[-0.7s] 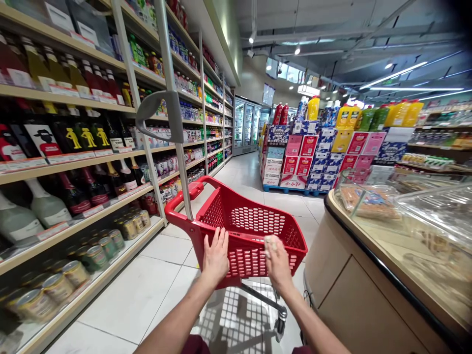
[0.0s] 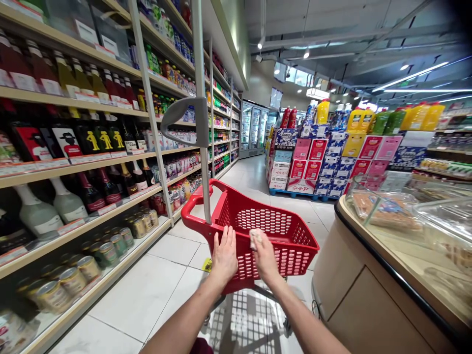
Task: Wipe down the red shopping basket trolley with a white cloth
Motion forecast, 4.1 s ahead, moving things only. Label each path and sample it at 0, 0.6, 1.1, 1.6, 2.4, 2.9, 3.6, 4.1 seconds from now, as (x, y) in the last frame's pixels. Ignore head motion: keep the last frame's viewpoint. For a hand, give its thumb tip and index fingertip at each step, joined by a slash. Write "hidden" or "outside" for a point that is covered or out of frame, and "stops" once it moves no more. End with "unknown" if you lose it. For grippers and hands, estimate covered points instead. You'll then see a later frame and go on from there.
white cloth: (255, 237) (242, 233) (223, 231) (225, 263) (217, 213) (228, 228) (303, 238) (298, 236)
left hand: (233, 254)/(234, 231) (228, 253)/(232, 231) (207, 241)/(214, 221) (208, 241)/(217, 223) (211, 245)/(219, 225) (209, 244)/(218, 225) (200, 241)/(210, 223) (202, 230)/(204, 224)
right hand: (264, 249)/(256, 234) (252, 248)/(242, 233) (227, 240)/(221, 230) (228, 265)/(220, 258) (221, 215)/(212, 207) (232, 239)/(225, 231) (300, 247)/(297, 239) (301, 246)/(296, 238)

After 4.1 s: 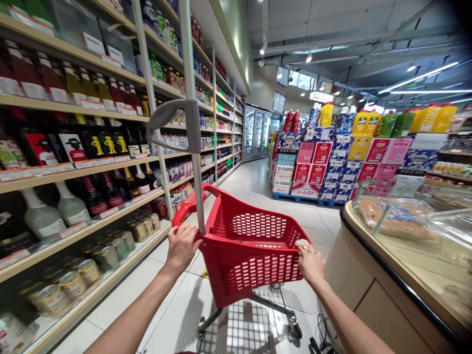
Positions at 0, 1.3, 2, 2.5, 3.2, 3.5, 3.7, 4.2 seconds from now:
red shopping basket trolley: (249, 247) (251, 238) (256, 242) (248, 240) (237, 238) (238, 238) (236, 242) (237, 242)
white cloth: (300, 244) (270, 237) (301, 229) (279, 227) (257, 224) (227, 217) (262, 230) (248, 229)
left hand: (198, 237)/(201, 231) (248, 238)/(242, 222) (243, 247)/(253, 229) (243, 241)/(249, 223) (253, 229)/(252, 218) (232, 217)/(237, 217) (258, 232)/(258, 225) (248, 232)/(252, 227)
right hand: (303, 255)/(298, 246) (276, 243)/(266, 235) (296, 235)/(290, 224) (288, 233)/(284, 221) (274, 233)/(272, 217) (276, 235)/(276, 219) (278, 239)/(276, 223) (279, 246)/(276, 228)

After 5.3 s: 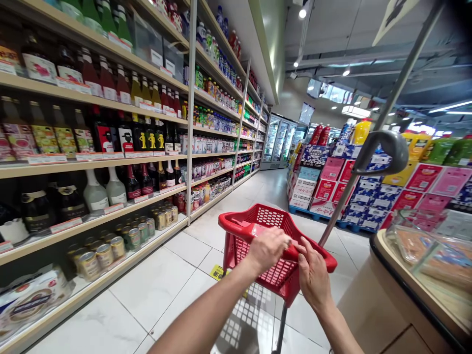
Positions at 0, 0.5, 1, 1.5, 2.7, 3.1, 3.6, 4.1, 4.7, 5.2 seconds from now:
red shopping basket trolley: (267, 248) (272, 252) (276, 248) (274, 245) (254, 254) (251, 260) (252, 268) (254, 272) stops
white cloth: (285, 240) (249, 223) (272, 230) (265, 234) (314, 275) (318, 277) (230, 265) (215, 261) (209, 256) (225, 262)
left hand: (278, 243)/(284, 238) (256, 229)/(259, 224) (273, 233)/(277, 229) (262, 232)/(263, 233) (301, 273)/(307, 266) (305, 279)/(311, 269) (234, 266)/(239, 257) (209, 266)/(215, 255) (212, 261)/(217, 250) (216, 265)/(222, 255)
right hand: (300, 257)/(294, 243) (310, 264)/(302, 249) (314, 258)/(312, 242) (318, 254)/(314, 240) (338, 280)/(327, 271) (354, 281)/(343, 271) (306, 284)/(300, 271) (300, 293)/(299, 277) (303, 294)/(298, 280) (308, 297)/(300, 283)

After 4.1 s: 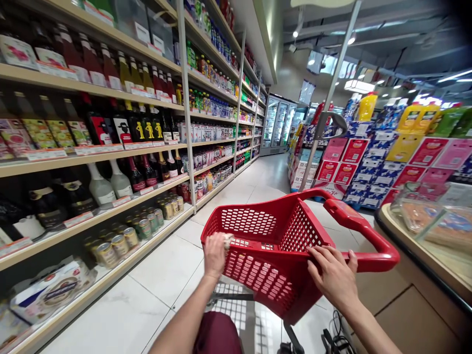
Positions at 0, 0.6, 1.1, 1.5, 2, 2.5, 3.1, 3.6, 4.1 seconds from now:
red shopping basket trolley: (267, 248) (266, 248) (268, 249) (268, 260) (267, 266) (267, 265) (264, 260) stops
white cloth: (227, 241) (221, 236) (237, 241) (264, 255) (250, 258) (251, 255) (316, 280) (307, 294) (318, 308)
left hand: (222, 245)/(227, 235) (225, 240)/(228, 231) (228, 244)/(233, 235) (250, 253)/(256, 244) (248, 258)/(254, 248) (252, 255)/(257, 246) (308, 276)/(316, 266) (311, 290)/(302, 276) (313, 320)/(318, 300)
right hand: (312, 263)/(309, 250) (315, 263)/(309, 252) (320, 265)/(311, 255) (323, 274)/(312, 261) (325, 283)/(311, 268) (331, 285)/(316, 264) (305, 301)/(313, 276) (322, 306)/(326, 285) (336, 315)/(321, 294)

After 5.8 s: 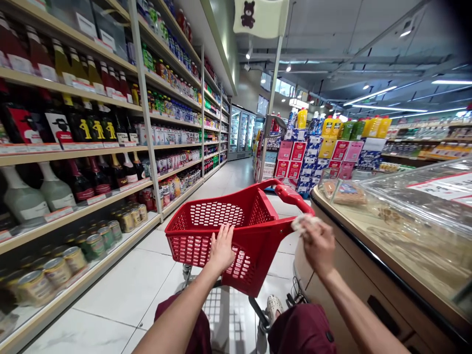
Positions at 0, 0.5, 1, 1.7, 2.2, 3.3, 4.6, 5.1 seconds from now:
red shopping basket trolley: (225, 230) (226, 232) (227, 237) (229, 243) (226, 244) (231, 238) (227, 235) (228, 233)
white cloth: (302, 223) (276, 234) (245, 261) (199, 268) (180, 257) (236, 241) (285, 225) (278, 215)
left hand: (229, 253)/(232, 229) (229, 255)/(233, 229) (207, 256)/(214, 233) (167, 259)/(177, 239) (161, 262)/(173, 237) (198, 258)/(208, 237) (215, 258)/(221, 235) (219, 256)/(225, 232)
right hand: (302, 239)/(298, 230) (284, 244)/(276, 236) (252, 257)/(242, 251) (203, 261)/(195, 258) (185, 263)/(177, 258) (243, 256)/(235, 248) (293, 229)/(287, 217) (285, 217)/(279, 210)

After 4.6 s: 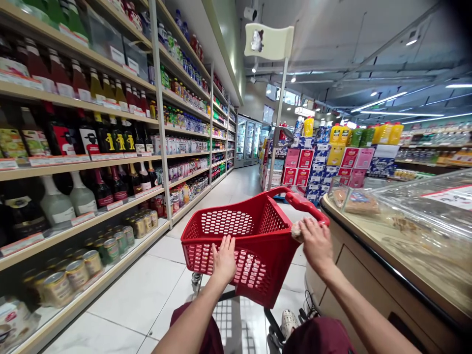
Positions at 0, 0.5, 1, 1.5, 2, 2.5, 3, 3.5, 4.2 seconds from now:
white cloth: (297, 231) (289, 221) (305, 219) (285, 226) (262, 233) (260, 235) (272, 230) (293, 221) (268, 229)
right hand: (305, 235)/(298, 223) (296, 223)/(290, 216) (302, 221)/(296, 214) (288, 228)/(282, 222) (265, 236)/(264, 229) (268, 236)/(262, 232) (276, 232)/(271, 227) (290, 225)/(286, 220) (267, 234)/(260, 227)

